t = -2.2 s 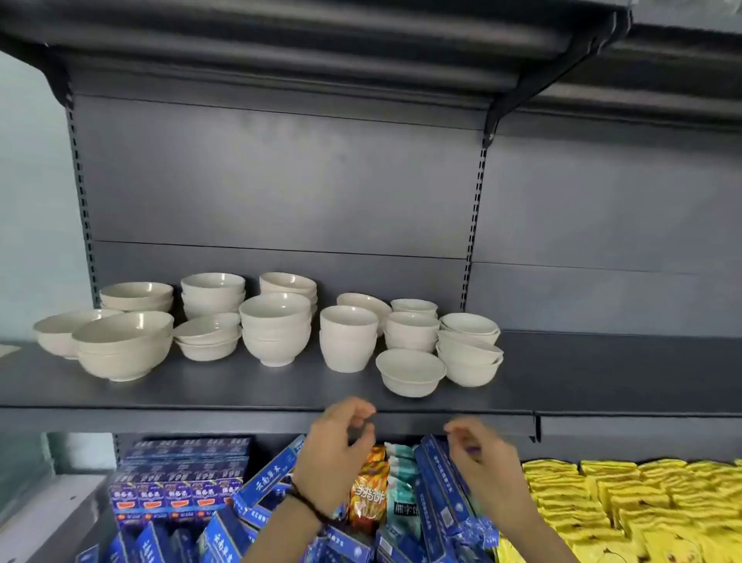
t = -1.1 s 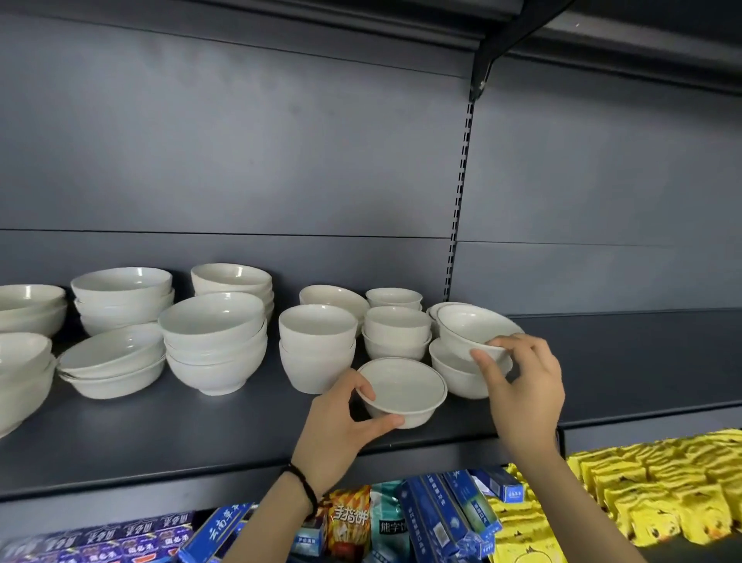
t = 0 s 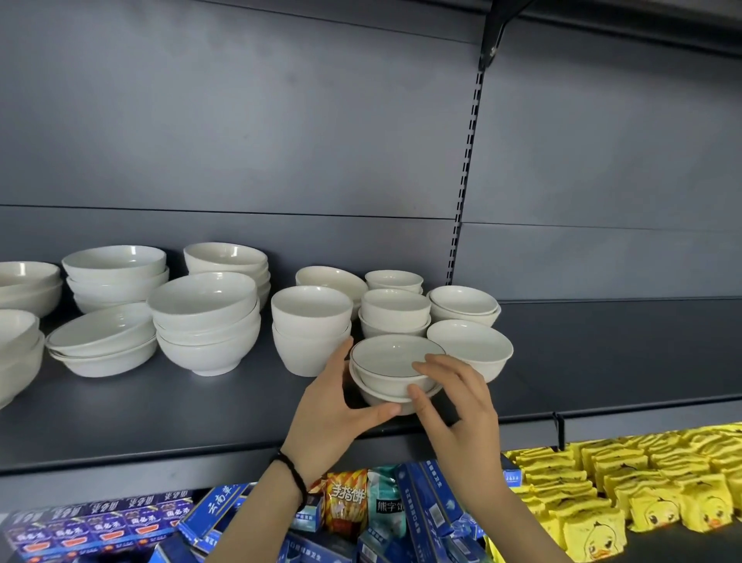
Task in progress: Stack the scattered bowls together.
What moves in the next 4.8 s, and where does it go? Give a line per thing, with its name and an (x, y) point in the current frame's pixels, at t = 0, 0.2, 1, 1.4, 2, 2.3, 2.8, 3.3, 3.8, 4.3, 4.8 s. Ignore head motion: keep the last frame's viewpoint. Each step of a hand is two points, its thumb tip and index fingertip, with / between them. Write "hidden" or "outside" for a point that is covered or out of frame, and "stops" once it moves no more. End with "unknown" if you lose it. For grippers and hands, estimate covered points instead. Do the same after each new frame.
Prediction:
small white flared bowl: (463, 302) (463, 302) (463, 302) (463, 302) (469, 303) (473, 306) (471, 306) (475, 298) (448, 266) (345, 259) (316, 276)
left hand: (404, 406)/(363, 336) (417, 409)/(362, 325) (419, 403)/(373, 343) (417, 400)/(363, 331) (418, 402)/(365, 329) (417, 399)/(359, 325) (415, 396)/(344, 322) (413, 400)/(351, 324) (380, 296)/(369, 272) (359, 278)/(335, 244) (333, 299)/(304, 257)
right hand: (414, 387)/(412, 364) (415, 386)/(414, 365) (499, 292)/(491, 298) (499, 318)/(478, 319) (491, 310)/(490, 315) (492, 294)/(490, 299) (492, 297)/(489, 301) (482, 314)/(492, 304) (459, 281)/(471, 267) (368, 282)/(382, 261) (340, 301)/(342, 273)

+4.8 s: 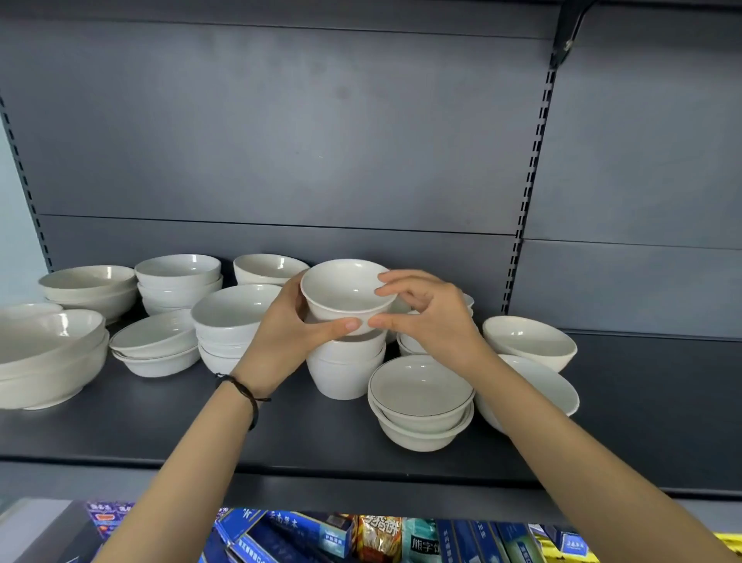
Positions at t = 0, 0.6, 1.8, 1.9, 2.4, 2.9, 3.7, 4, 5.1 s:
small white flared bowl: (349, 295) (389, 257) (559, 352) (568, 362) (569, 376) (578, 376) (568, 378) stops
left hand: (360, 323)/(337, 275) (398, 277)/(373, 243) (559, 382)/(531, 337) (569, 391)/(530, 351) (558, 411)/(545, 353) (444, 367)/(416, 340) (445, 430)/(389, 418) (428, 414)/(393, 401) (568, 412)/(509, 365)
right hand: (372, 324)/(376, 294) (410, 283)/(422, 238) (569, 391)/(542, 314) (578, 398)/(550, 326) (565, 409)/(538, 339) (587, 413)/(550, 366) (572, 415)/(537, 366) (535, 350)/(524, 331) (461, 303)/(466, 298)

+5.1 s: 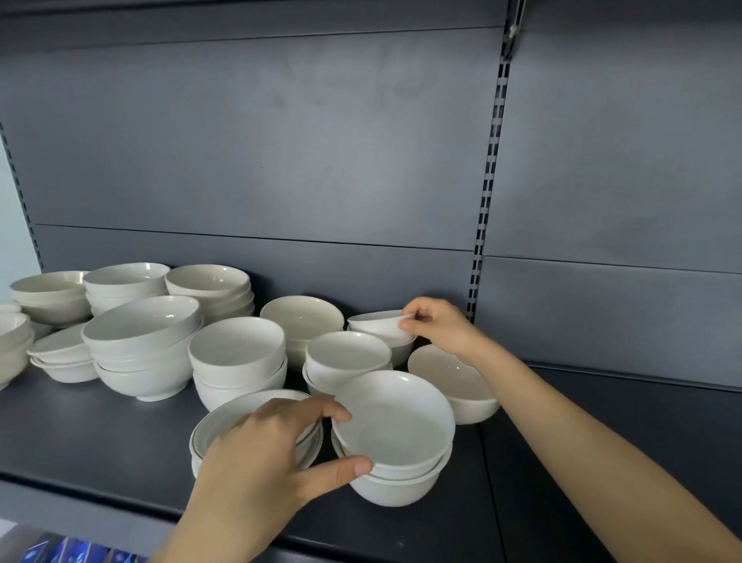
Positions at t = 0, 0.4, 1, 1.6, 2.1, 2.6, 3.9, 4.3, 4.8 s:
small white flared bowl: (381, 325) (384, 283) (401, 380) (404, 409) stops
small white flared bowl: (397, 349) (397, 349) (397, 349) (397, 349) (397, 349) (384, 333) (393, 320) (400, 282) (406, 385)
left hand: (362, 488)/(361, 411) (357, 496)/(353, 406) (395, 488)/(356, 384) (403, 481)/(363, 395) (449, 512)/(349, 393) (440, 476)/(364, 373) (436, 471)/(361, 370) (408, 453)/(351, 370) (401, 442)/(342, 355)
right hand: (400, 327)/(402, 322) (409, 294)/(408, 287) (457, 407)/(451, 396) (459, 447)/(450, 427) (465, 335)/(462, 313) (419, 334)/(409, 330) (418, 305)/(415, 307) (441, 281)/(437, 278) (466, 402)/(450, 394)

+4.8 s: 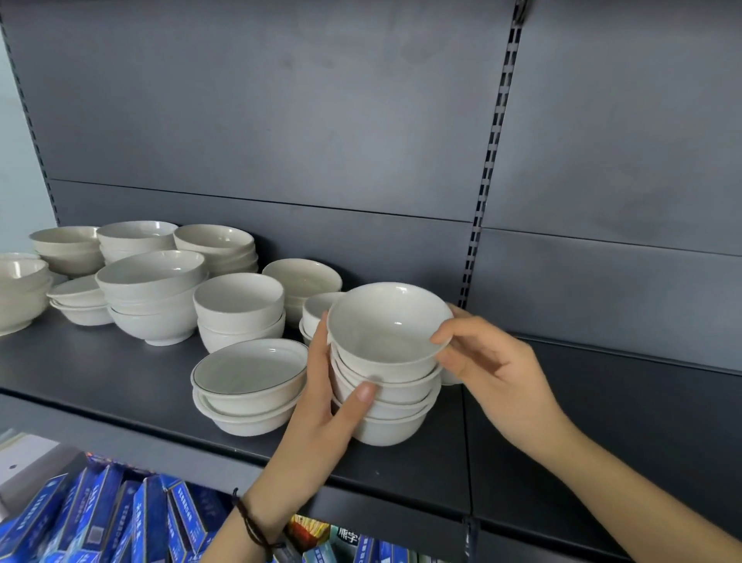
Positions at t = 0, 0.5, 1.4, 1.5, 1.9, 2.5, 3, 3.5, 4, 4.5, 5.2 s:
small white flared bowl: (392, 410) (392, 410) (396, 411) (403, 409) (447, 382) (451, 336) (436, 330) stops
white rimmed bowl: (387, 432) (387, 432) (402, 434) (411, 435) (471, 411) (475, 362) (414, 353) stops
small white flared bowl: (392, 392) (392, 392) (399, 391) (405, 390) (446, 362) (450, 321) (445, 313) stops
small white flared bowl: (388, 330) (391, 333) (400, 332) (407, 332) (445, 315) (451, 286) stops
cream footed bowl: (454, 366) (454, 366) (494, 323) (498, 324) (528, 328) (543, 322) (539, 354) (509, 375) (436, 388) (414, 391) (410, 388)
left hand: (378, 375)/(333, 305) (410, 415)/(347, 307) (418, 434)/(351, 317) (426, 434)/(350, 317) (471, 393)/(389, 305) (455, 345)/(400, 282) (459, 375)/(428, 329) (498, 409)/(481, 350) (432, 435)/(416, 358) (386, 421)/(390, 362) (333, 317)/(330, 296)
right hand: (441, 346)/(429, 342) (484, 317)/(485, 299) (481, 349)/(503, 342) (482, 350)/(506, 343) (499, 349)/(524, 342) (519, 336)/(551, 326) (536, 375)/(558, 362) (540, 425)/(552, 396) (469, 445)/(458, 358) (449, 441)/(450, 341) (438, 440)/(424, 354)

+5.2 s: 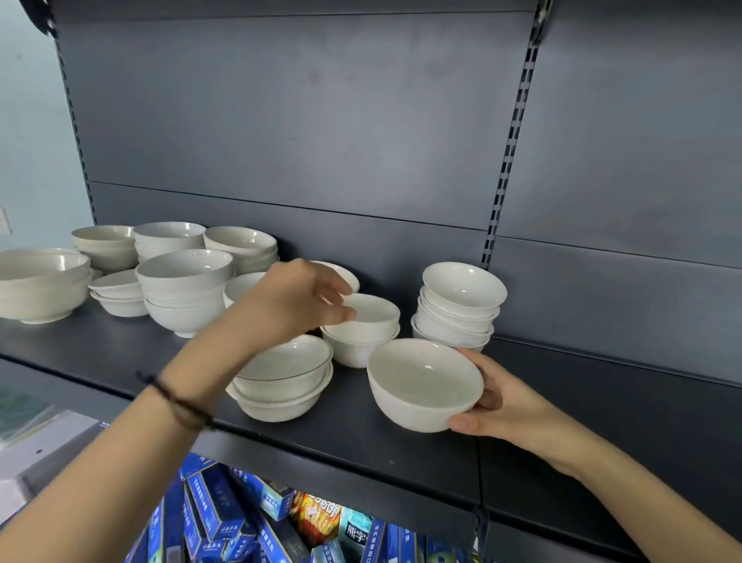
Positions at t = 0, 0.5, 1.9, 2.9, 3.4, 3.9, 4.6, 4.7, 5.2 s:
white cup with handle: (368, 316) (364, 314) (337, 275) (263, 270) (263, 278) stops
small white flared bowl: (357, 351) (357, 351) (357, 351) (357, 351) (357, 351) (356, 332) (361, 317) (358, 309) (373, 264)
left hand: (353, 313)/(350, 294) (359, 335)/(347, 321) (315, 278)/(304, 274) (252, 273)/(252, 243) (245, 285)/(249, 247) (252, 291)/(237, 248) (245, 287)/(241, 246) (242, 287)/(232, 241) (327, 244)/(325, 189)
right hand: (451, 432)/(438, 353) (452, 438)/(440, 352) (367, 273)/(362, 250) (286, 283)/(290, 261) (308, 292)/(313, 277) (335, 338)/(359, 306) (343, 328)/(371, 275) (339, 317)/(372, 265) (357, 277)/(392, 217)

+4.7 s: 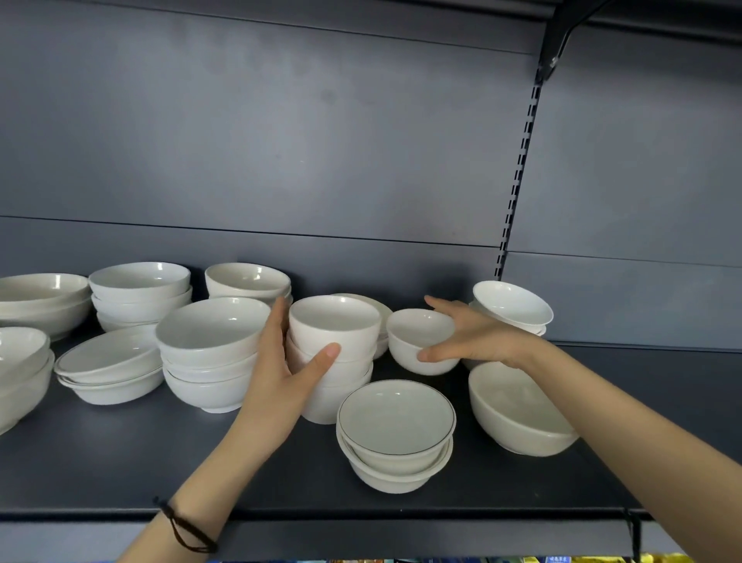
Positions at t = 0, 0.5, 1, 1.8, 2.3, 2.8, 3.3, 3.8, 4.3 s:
cream footed bowl: (521, 410) (521, 410) (521, 410) (521, 410) (521, 410) (521, 410) (521, 410) (517, 409) (496, 407)
small white flared bowl: (423, 341) (453, 297) (525, 264) (517, 296) stops
left hand: (343, 344)/(294, 289) (447, 286)/(409, 225) (518, 284)/(504, 249) (521, 318)/(492, 285) (522, 342)/(484, 286) (483, 340)/(471, 315) (524, 427)/(487, 362) (553, 440)/(500, 400) (340, 375)/(285, 363)
right hand: (417, 355)/(422, 294) (453, 313)/(454, 246) (536, 280)/(532, 209) (519, 311)/(522, 252) (519, 339)/(534, 263) (542, 309)/(560, 269) (603, 379)/(569, 346) (573, 441)/(568, 415) (556, 438)/(552, 410)

